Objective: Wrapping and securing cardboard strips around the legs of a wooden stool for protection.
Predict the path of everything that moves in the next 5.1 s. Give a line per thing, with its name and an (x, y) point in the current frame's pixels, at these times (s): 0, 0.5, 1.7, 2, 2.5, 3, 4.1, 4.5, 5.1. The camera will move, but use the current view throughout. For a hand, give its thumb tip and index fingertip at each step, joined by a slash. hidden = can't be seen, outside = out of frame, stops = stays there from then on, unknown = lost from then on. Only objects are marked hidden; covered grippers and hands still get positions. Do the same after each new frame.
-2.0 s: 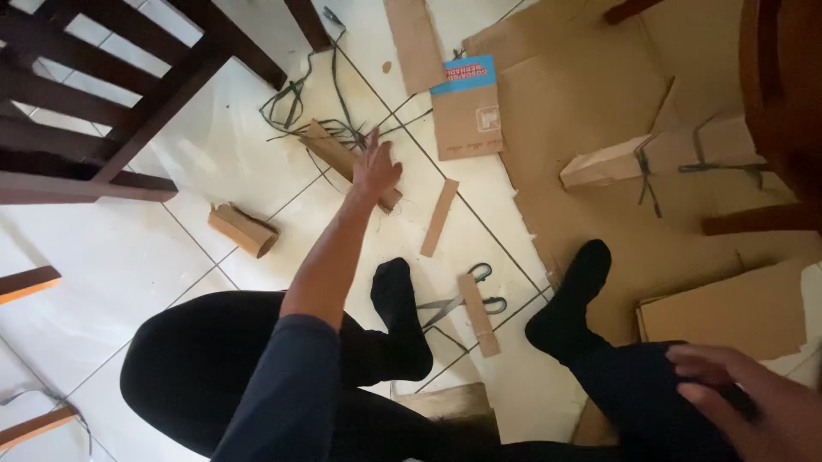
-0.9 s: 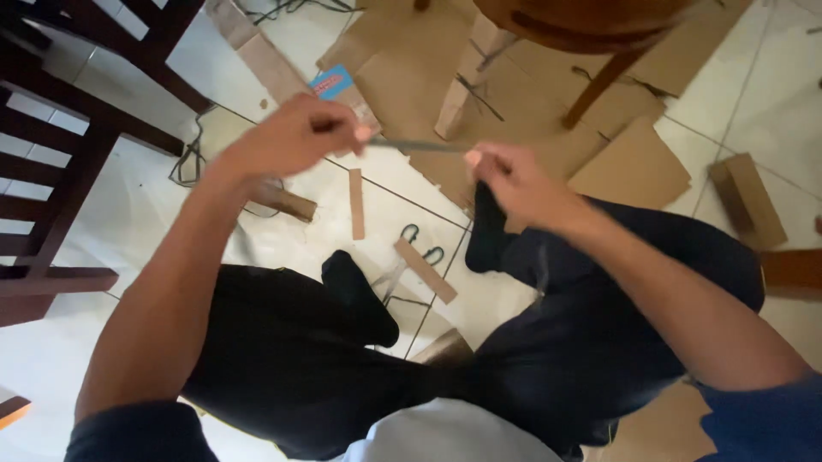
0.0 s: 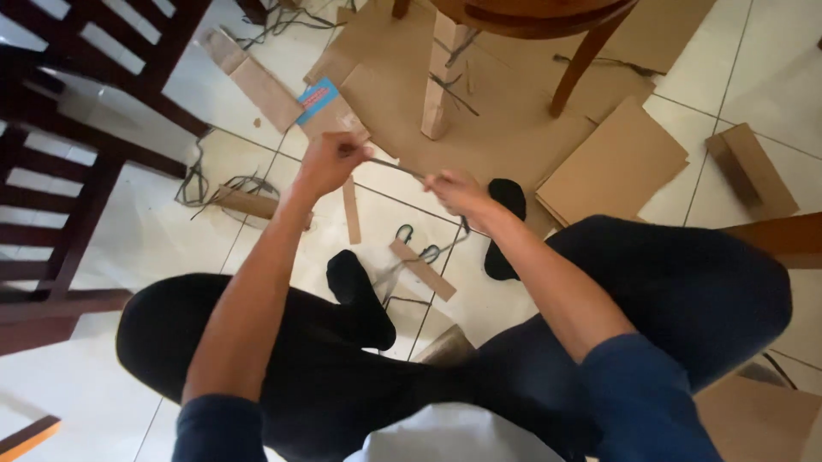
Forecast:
dark gray fabric cord: (443, 193) (488, 150) (460, 140) (452, 146) (431, 164) (435, 161) (432, 164) (441, 148) (430, 133)
left hand: (371, 157)/(358, 161) (436, 137)/(420, 94) (424, 107)/(423, 112) (403, 143)/(411, 147) (427, 178)/(429, 179) (411, 162)/(421, 167) (418, 109)/(414, 112) (416, 83)/(418, 93) (403, 150)/(410, 157)
right hand: (432, 178)/(426, 191) (491, 141)/(491, 139) (435, 134)/(438, 126) (435, 136)/(450, 123) (433, 163)/(427, 163) (439, 153)/(427, 162) (472, 149)/(467, 152) (465, 138)/(460, 141) (478, 131)/(475, 137)

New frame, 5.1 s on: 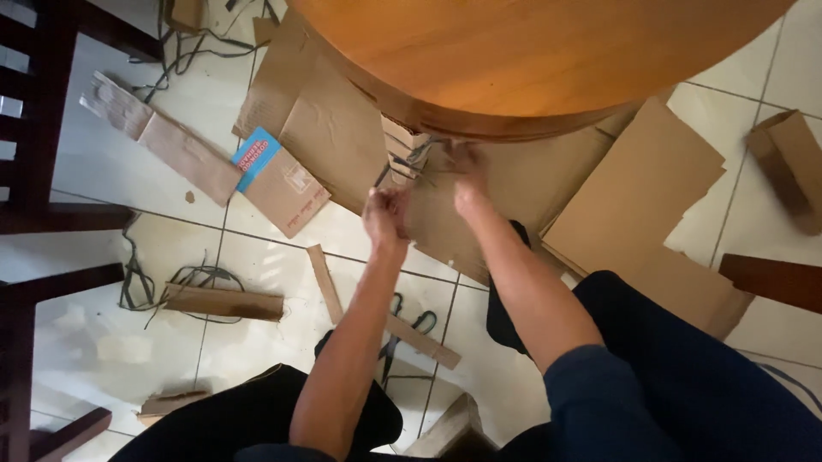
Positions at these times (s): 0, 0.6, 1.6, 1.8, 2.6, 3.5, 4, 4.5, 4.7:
dark gray fabric cord: (401, 163) (388, 173) (422, 187) (425, 180) (412, 188) (413, 190) (410, 189) (411, 176) (410, 160)
left hand: (371, 188)/(381, 197) (336, 183)/(343, 204) (406, 209)/(410, 207) (420, 192)/(432, 190) (424, 207)/(425, 208) (421, 206)/(418, 201) (417, 213)/(417, 214) (388, 183)/(393, 186) (364, 175)/(370, 179)
right hand: (458, 145)/(455, 153) (481, 126)/(475, 133) (441, 185)/(432, 204) (440, 187)/(433, 199) (439, 200)/(430, 191) (426, 199)/(429, 202) (420, 194)/(422, 193) (447, 174)/(445, 172) (454, 162)/(450, 164)

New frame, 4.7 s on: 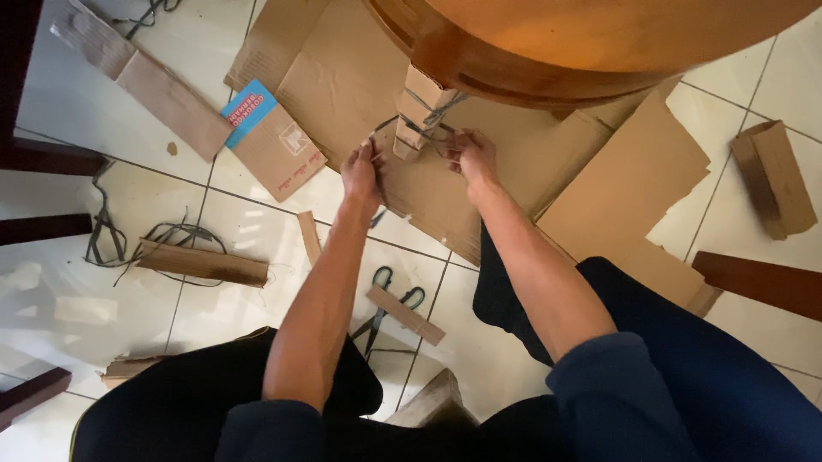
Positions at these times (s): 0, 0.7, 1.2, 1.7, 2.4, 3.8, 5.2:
dark gray fabric cord: (414, 128) (427, 130) (429, 119) (408, 137) (416, 171) stops
left hand: (366, 139)/(371, 145) (404, 107)/(403, 104) (389, 111)/(383, 128) (376, 131)/(376, 158) (426, 187)/(426, 196) (425, 192)/(426, 189) (402, 181)/(403, 181)
right hand: (457, 135)/(453, 136) (482, 125)/(483, 120) (504, 134)/(495, 139) (479, 164)/(469, 175) (436, 217)/(427, 214) (418, 176)/(423, 175) (448, 167)/(451, 172)

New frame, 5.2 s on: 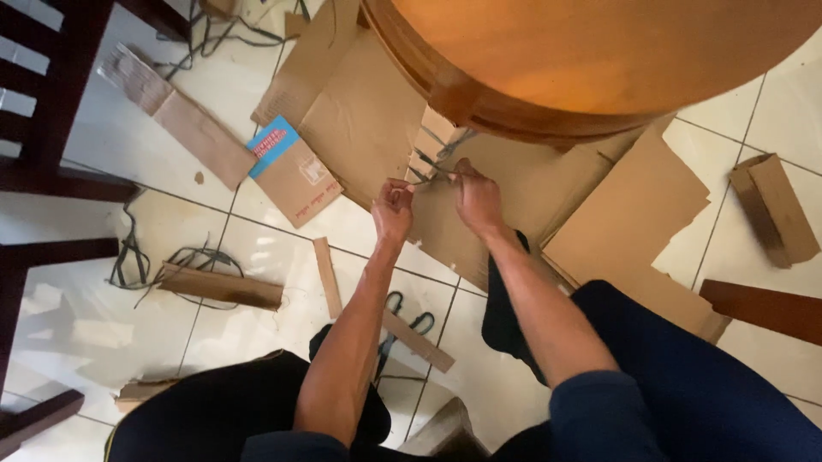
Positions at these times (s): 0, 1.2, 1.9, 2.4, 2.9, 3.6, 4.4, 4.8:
left hand: (410, 188)/(411, 188) (414, 182)/(419, 187) (424, 179)/(420, 177) (430, 182)/(426, 181) (428, 183)/(426, 179) (423, 182)/(421, 180) (417, 186)/(424, 173) (431, 188)/(426, 178)
right hand: (453, 175)/(457, 180) (447, 173)/(443, 172) (431, 187)/(429, 192) (432, 177)/(435, 175) (433, 178)/(434, 177) (429, 181)/(431, 177) (420, 196)/(426, 174) (435, 177)/(432, 180)

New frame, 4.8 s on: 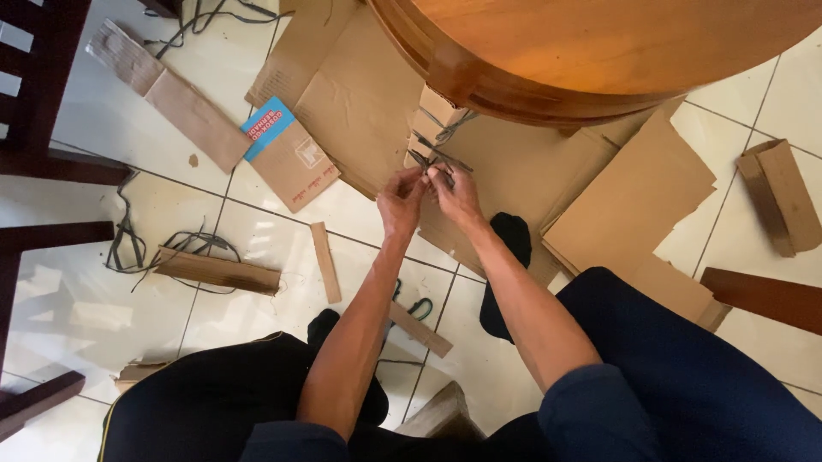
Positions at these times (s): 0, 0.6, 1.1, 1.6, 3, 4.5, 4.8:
left hand: (428, 181)/(423, 170) (428, 180)/(422, 175) (419, 184)/(416, 179) (410, 180)/(398, 178) (421, 176)/(421, 175) (426, 183)/(422, 176) (427, 183)/(422, 178)

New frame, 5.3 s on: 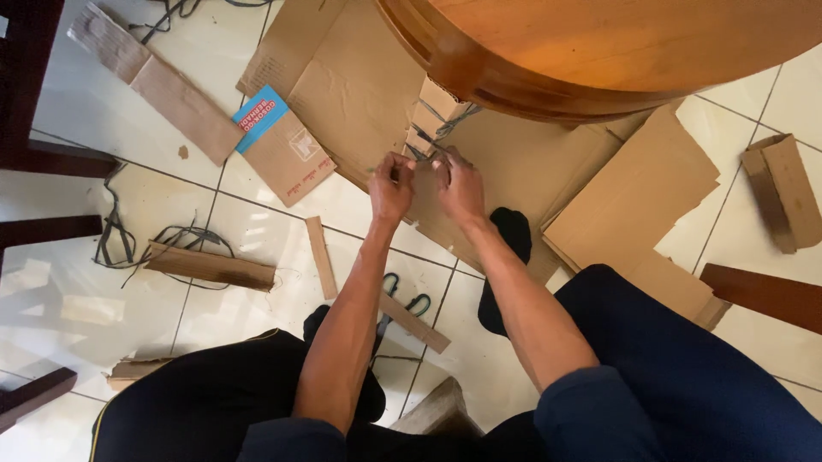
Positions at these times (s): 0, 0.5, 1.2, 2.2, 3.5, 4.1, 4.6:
right hand: (437, 161)/(439, 167) (436, 150)/(445, 168) (431, 164)/(427, 172) (429, 171)/(431, 167) (429, 183)/(423, 159) (432, 163)/(428, 163) (440, 162)/(436, 163)

